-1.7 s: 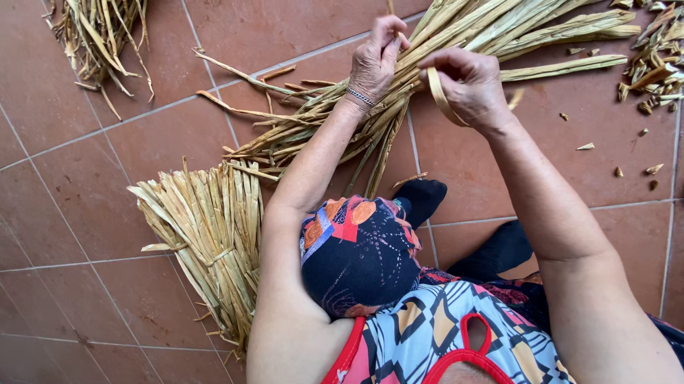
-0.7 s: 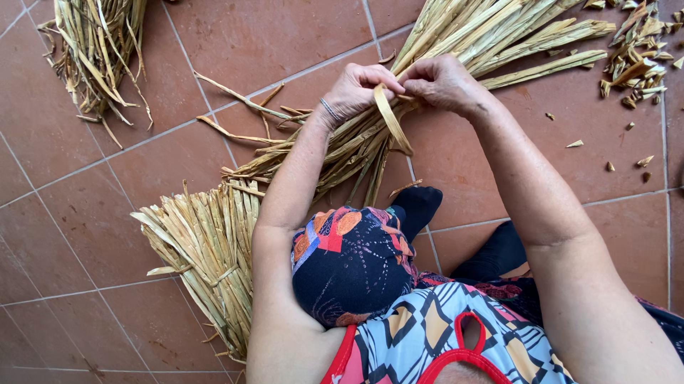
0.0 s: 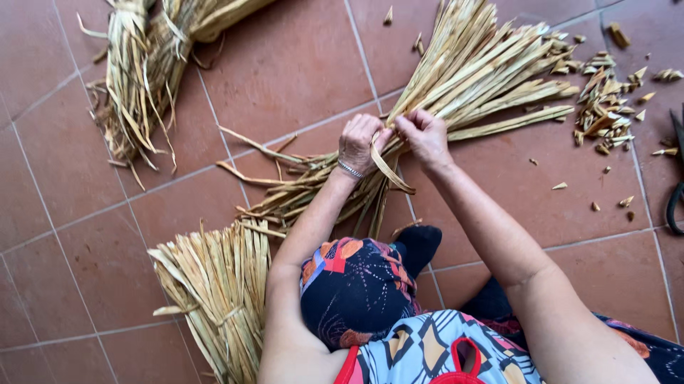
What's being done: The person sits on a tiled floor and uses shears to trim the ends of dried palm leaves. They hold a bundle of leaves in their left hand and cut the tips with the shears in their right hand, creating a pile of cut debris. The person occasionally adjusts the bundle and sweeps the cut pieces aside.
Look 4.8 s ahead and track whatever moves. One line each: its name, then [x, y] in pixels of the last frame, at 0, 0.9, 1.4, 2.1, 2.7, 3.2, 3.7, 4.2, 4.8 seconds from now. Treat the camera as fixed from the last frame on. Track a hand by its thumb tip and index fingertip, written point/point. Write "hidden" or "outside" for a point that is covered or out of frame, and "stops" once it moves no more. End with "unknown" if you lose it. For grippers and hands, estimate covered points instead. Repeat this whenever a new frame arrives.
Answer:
long bundle of dried leaves: [411, 123] [411, 123] [411, 123] [411, 123] [411, 123] [391, 134] [369, 111] [403, 134] [405, 122]
dried leaf tying strip: [381, 155] [367, 121] [388, 133] [391, 126] [392, 130] [384, 136] hidden hidden hidden
left hand: [390, 131]/[380, 130] [383, 122]/[380, 119] [380, 127]/[380, 119] [379, 131]/[376, 128] [374, 137]/[371, 137] [389, 156]/[366, 111] [368, 123]/[355, 83] [448, 193]/[464, 168] [416, 156]/[415, 150]
right hand: [398, 117]/[398, 124] [386, 133]/[382, 125] [389, 125]/[391, 119] [403, 131]/[403, 130] [405, 133]/[411, 130] [484, 102]/[477, 109] unknown

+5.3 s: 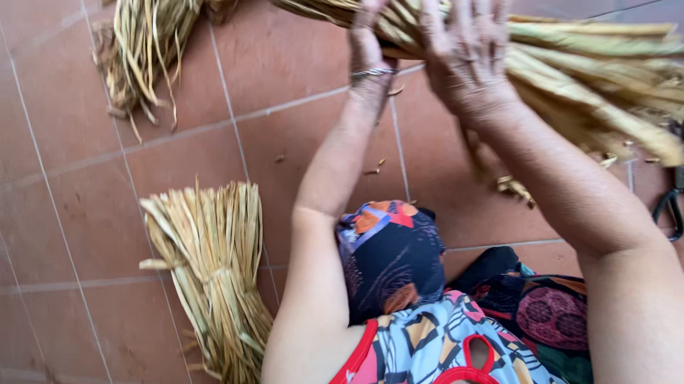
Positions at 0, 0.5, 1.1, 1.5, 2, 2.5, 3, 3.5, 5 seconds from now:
long bundle of dried leaves: [470, 43] outside [446, 80] [459, 87] [449, 100] [456, 104] [459, 103] [458, 100] [441, 96]
black-handled metal shears: [673, 192] [673, 192] outside outside [622, 168] [608, 118] [611, 139] [618, 131] [620, 147]
right hand: [441, 43]/[437, 1] [547, 144]/[550, 121] [683, 204]/outside [677, 190]/outside [635, 193]/[587, 163] [607, 120]/[564, 115] [598, 142]/[578, 129] [613, 138]/[584, 117] [596, 154]/[585, 141]

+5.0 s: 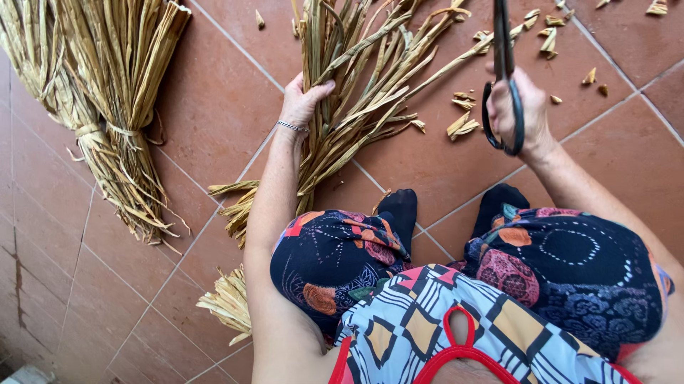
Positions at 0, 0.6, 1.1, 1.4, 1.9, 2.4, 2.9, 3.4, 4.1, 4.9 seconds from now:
black-handled metal shears: [502, 75] [431, 112] [431, 110] [437, 118] [442, 124] [437, 126] [438, 114] [449, 108] [444, 92] [465, 101]
left hand: [331, 85]/[328, 71] [325, 73]/[327, 66] [323, 70]/[325, 64] [317, 65]/[320, 61] [335, 62]/[311, 36] [391, 93]/[390, 87] [378, 57]/[377, 57] [369, 38]/[369, 42] [356, 67]/[351, 55] [392, 44]/[389, 42]
right hand: [492, 88]/[488, 69] [425, 124]/[426, 107] [426, 123]/[428, 110] [434, 129]/[433, 120] [437, 137]/[438, 123] [430, 143]/[435, 118] [440, 121]/[436, 130] [447, 120]/[442, 111] [438, 105]/[442, 100] [451, 123]/[463, 90]

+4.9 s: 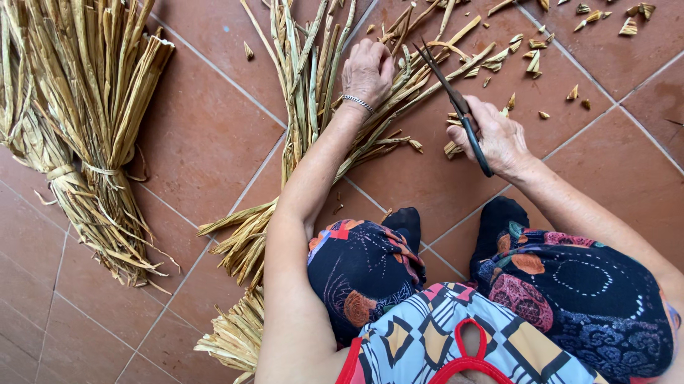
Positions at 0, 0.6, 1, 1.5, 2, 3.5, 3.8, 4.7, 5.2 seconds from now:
black-handled metal shears: [462, 111] [480, 104] [463, 113] [479, 45] [480, 40] [466, 80] [469, 72] [473, 90] [470, 79]
left hand: [389, 59]/[386, 57] [386, 59]/[382, 57] [373, 59]/[370, 59] [374, 56]/[371, 55] [380, 60]/[372, 48] [380, 72]/[380, 66] [381, 77]/[382, 70] [379, 83]/[378, 76] [384, 87]/[384, 79]
right hand: [450, 131]/[460, 100] [463, 121]/[477, 100] [454, 127]/[463, 102] [480, 49]/[480, 74] [470, 51]/[479, 63] [467, 85]/[459, 81] [469, 80]/[467, 61] [466, 101]/[461, 90] [460, 91]/[465, 76]

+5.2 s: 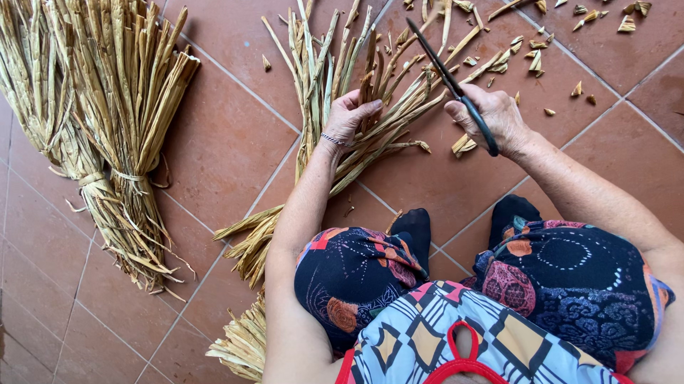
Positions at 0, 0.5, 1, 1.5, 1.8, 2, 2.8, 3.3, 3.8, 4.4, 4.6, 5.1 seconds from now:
long bundle of dried leaves: [336, 147] [336, 142] [335, 142] [334, 141] [333, 140] [331, 139] [330, 150] [332, 145] [330, 142] [339, 126] [350, 114] [364, 106]
black-handled metal shears: [457, 94] [445, 106] [448, 114] [432, 117] [463, 113] [469, 118] [461, 133] [457, 124] [494, 112] [481, 97] [495, 81] [516, 58]
left hand: [376, 104]/[377, 97] [375, 95]/[374, 91] [382, 95]/[380, 89] [392, 99]/[390, 93] [364, 86]/[363, 85] [332, 71]/[331, 70] [384, 102]/[385, 98] [392, 106]/[391, 94] [383, 106]/[380, 100] [395, 99]/[393, 88] [407, 93]/[405, 80] [420, 83]/[418, 72]
right hand: [448, 106]/[453, 90] [440, 138]/[451, 92] [439, 145]/[451, 101] [426, 143]/[438, 104] [452, 128]/[457, 110] [465, 128]/[464, 137] [458, 142]/[458, 142] [454, 136]/[453, 125] [482, 126]/[482, 106] [468, 124]/[481, 81] [479, 114]/[495, 62] [497, 77]/[513, 39]

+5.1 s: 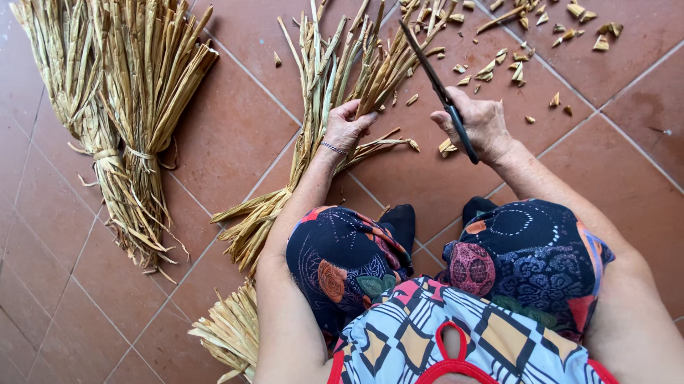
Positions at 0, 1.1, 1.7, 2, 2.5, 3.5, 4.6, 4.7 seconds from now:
long bundle of dried leaves: [326, 133] [327, 151] [318, 148] [317, 148] [314, 147] [296, 126] [304, 120] [304, 120]
black-handled metal shears: [447, 102] [438, 103] [428, 111] [429, 110] [432, 111] [452, 131] [415, 102] [417, 103]
left hand: [375, 116]/[374, 106] [324, 106]/[291, 99] [269, 113]/[272, 112] [268, 114]/[271, 111] [289, 111]/[280, 103] [306, 152]/[283, 126] [313, 153]/[290, 127] [314, 154]/[289, 127]
right hand: [432, 117]/[445, 86] [435, 119]/[435, 100] [425, 114]/[428, 124] [426, 113]/[428, 123] [427, 114]/[430, 122] [455, 140]/[442, 130] [408, 118]/[413, 95] [409, 118]/[412, 98]

